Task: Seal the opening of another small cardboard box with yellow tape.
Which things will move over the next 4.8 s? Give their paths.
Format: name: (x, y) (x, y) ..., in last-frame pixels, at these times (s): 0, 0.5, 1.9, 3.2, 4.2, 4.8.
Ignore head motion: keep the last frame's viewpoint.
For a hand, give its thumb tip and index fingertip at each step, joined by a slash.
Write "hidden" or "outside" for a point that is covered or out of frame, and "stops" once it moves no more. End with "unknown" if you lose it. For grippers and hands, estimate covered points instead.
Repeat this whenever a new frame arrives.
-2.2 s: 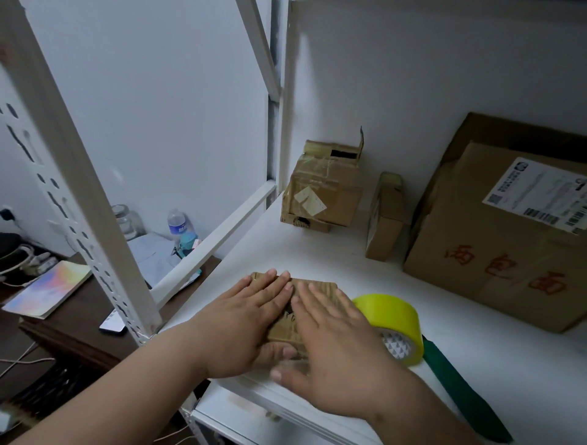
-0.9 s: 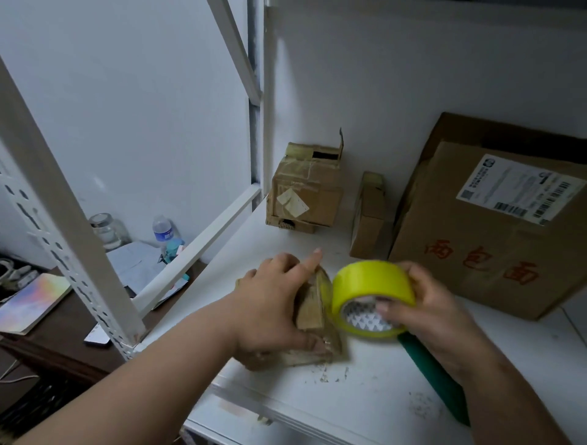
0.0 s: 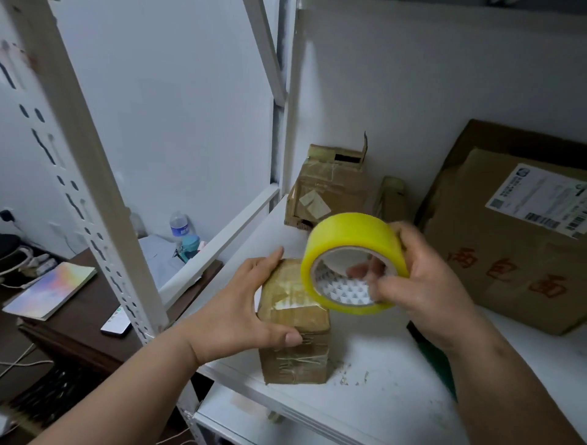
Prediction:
small taped cardboard box: (293, 321) (294, 321) (270, 352) (287, 332) (327, 321) (304, 330)
yellow tape roll: (354, 263) (366, 320) (288, 298) (387, 345) (402, 264) (338, 265)
left hand: (297, 338)/(288, 247) (297, 339)/(307, 260) (264, 355)/(257, 270) (286, 362)/(287, 283) (335, 344)/(329, 242) (315, 344)/(322, 263)
right hand: (367, 290)/(366, 244) (376, 329)/(368, 290) (299, 304)/(293, 272) (303, 381)/(305, 302) (439, 289)/(413, 250) (366, 262)/(347, 231)

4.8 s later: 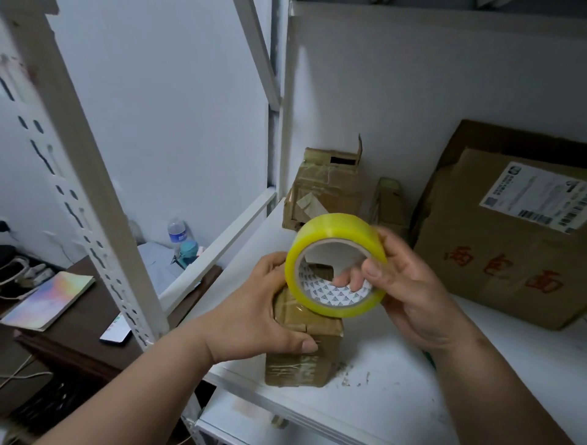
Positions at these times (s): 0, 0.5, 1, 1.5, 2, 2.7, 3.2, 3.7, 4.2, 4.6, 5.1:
small taped cardboard box: (305, 332) (291, 319) (278, 314) (254, 327) (269, 332) (279, 321) (281, 319) (278, 312) (276, 311) (281, 316) (290, 320)
yellow tape roll: (336, 266) (403, 329) (356, 302) (286, 293) (286, 287) (345, 324) (364, 351) (337, 349) stops
left hand: (316, 345)/(321, 264) (299, 345)/(286, 247) (249, 350)/(247, 256) (235, 350)/(238, 266) (258, 345)/(245, 264) (261, 348)/(249, 266) (262, 345)/(249, 266) (260, 343)/(257, 297) (261, 353)/(269, 309) (271, 359)/(274, 302) (300, 363)/(295, 271)
right hand: (363, 262)/(344, 233) (421, 331)/(389, 287) (365, 299)/(354, 267) (320, 312)/(306, 250) (316, 304)/(309, 264) (372, 329)/(354, 291) (382, 354)/(359, 313) (251, 371)/(263, 289) (283, 388)/(293, 336) (305, 380)/(309, 322) (317, 352)/(306, 283)

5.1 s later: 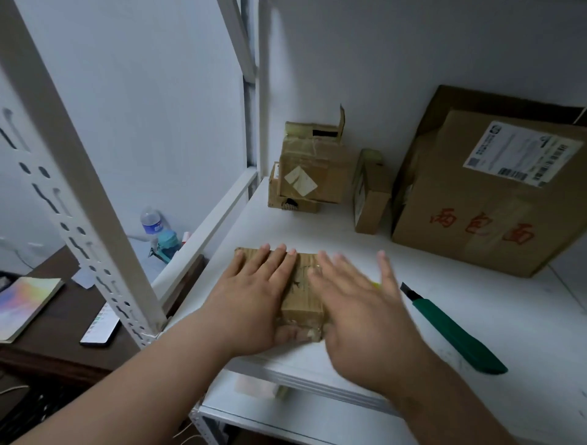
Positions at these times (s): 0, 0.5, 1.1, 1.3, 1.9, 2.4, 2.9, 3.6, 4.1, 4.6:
small taped cardboard box: (295, 294) (296, 294) (307, 299) (305, 298) (300, 282) (306, 282) (298, 282) (306, 291) (285, 321) (285, 301)
yellow tape roll: (374, 289) (388, 312) (349, 217) (325, 213) (371, 278) (353, 282) (353, 282) (359, 243) (264, 266) (375, 281)
left hand: (312, 332)/(294, 245) (334, 337)/(329, 243) (318, 309)/(305, 229) (317, 302)/(311, 223) (304, 305)/(299, 216) (329, 302)/(324, 229) (318, 299)/(307, 224) (299, 303)/(305, 218) (272, 339)/(272, 271) (269, 337)/(256, 243)
right hand: (328, 320)/(309, 255) (380, 346)/(375, 307) (330, 243)/(333, 200) (328, 245)/(329, 193) (374, 284)/(366, 246) (346, 301)/(328, 214) (337, 297)/(331, 240) (364, 245)/(358, 214) (275, 285)/(270, 248) (379, 287)/(363, 257)

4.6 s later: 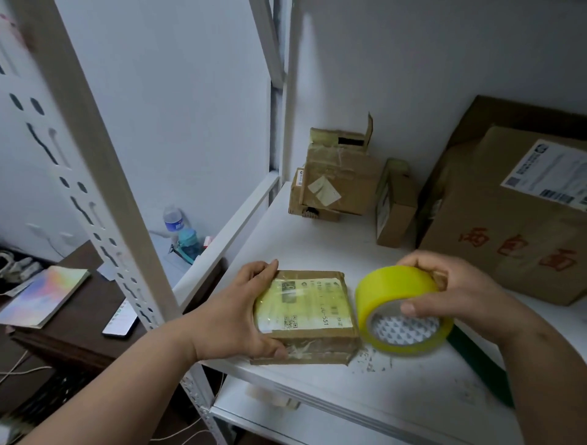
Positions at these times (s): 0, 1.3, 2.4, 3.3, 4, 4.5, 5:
small taped cardboard box: (305, 317) (319, 311) (310, 322) (310, 298) (316, 333) (317, 310) (319, 312)
yellow tape roll: (404, 310) (393, 330) (345, 259) (383, 277) (290, 282) (422, 295) (409, 324)
left hand: (286, 354)/(277, 255) (349, 347)/(343, 253) (323, 330)/(316, 237) (309, 333)/(288, 238) (298, 348)/(289, 282) (298, 347)/(275, 252) (299, 350)/(301, 268)
right hand: (407, 317)/(390, 280) (406, 368)/(395, 284) (351, 269)/(344, 219) (407, 271)/(369, 256) (297, 297)/(300, 264) (423, 300)/(402, 252) (406, 325)/(395, 283)

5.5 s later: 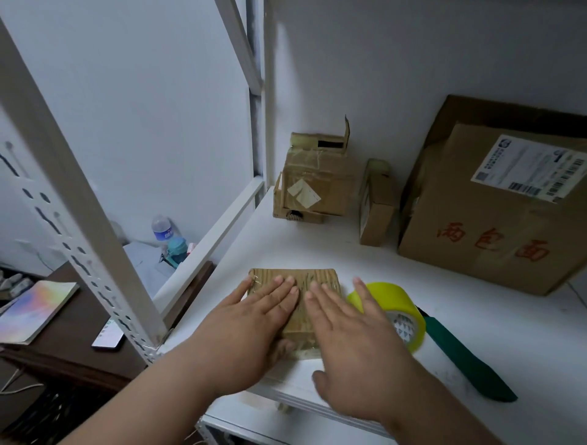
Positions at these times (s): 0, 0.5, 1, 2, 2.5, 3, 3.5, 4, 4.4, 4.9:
small taped cardboard box: (296, 307) (296, 308) (303, 311) (301, 262) (299, 256) (295, 254) stops
yellow tape roll: (392, 317) (392, 317) (392, 317) (330, 328) (320, 339) (316, 334) stops
green utility knife: (466, 358) (466, 358) (466, 358) (466, 358) (466, 358) (466, 358) (434, 324) (420, 306) (367, 280) (326, 276)
left hand: (285, 344)/(288, 297) (293, 335)/(281, 298) (289, 348)/(277, 300) (306, 312)/(318, 260) (284, 289)/(310, 244) (280, 285)/(300, 237) (268, 282)/(262, 271) (292, 278)/(294, 297) (314, 297)/(304, 300) (310, 298)/(304, 291)
right hand: (323, 390)/(316, 308) (316, 375)/(317, 308) (352, 344)/(338, 301) (335, 326)/(327, 319) (324, 333)/(318, 322) (314, 344)/(322, 295) (432, 331)/(441, 297) (420, 314)/(412, 300) (361, 276)/(339, 264) (335, 271)/(311, 271)

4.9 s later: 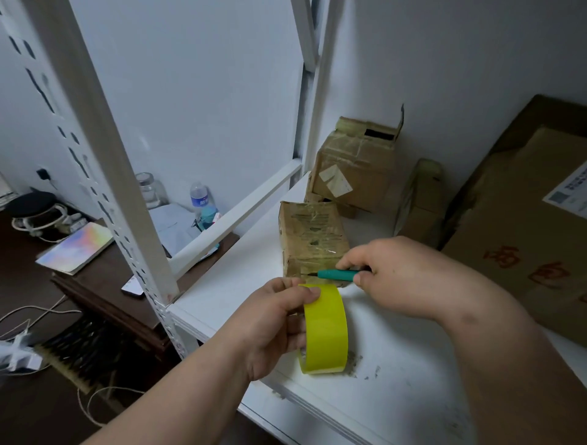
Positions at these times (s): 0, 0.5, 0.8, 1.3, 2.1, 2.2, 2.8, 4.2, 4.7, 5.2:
yellow tape roll: (323, 328) (322, 328) (318, 326) (308, 332) (278, 347) (282, 343) (280, 343) (282, 338) (279, 339) (284, 336)
green utility knife: (339, 274) (339, 272) (374, 279) (398, 317) (433, 342) stops
left hand: (321, 293)/(316, 285) (320, 291)/(314, 281) (315, 294)/(312, 279) (316, 313)/(318, 285) (286, 320)/(307, 301) (280, 321)/(300, 294) (280, 338)/(300, 299) (284, 313)/(298, 267) (283, 318)/(287, 275) (289, 316)/(294, 277)
right hand: (354, 271)/(328, 265) (357, 275)/(335, 277) (391, 277)/(366, 278) (412, 325)/(391, 309) (322, 268)/(317, 235) (335, 264)/(330, 227) (297, 290)/(298, 289) (310, 281)/(329, 233) (297, 290)/(295, 278) (296, 281)/(291, 287)

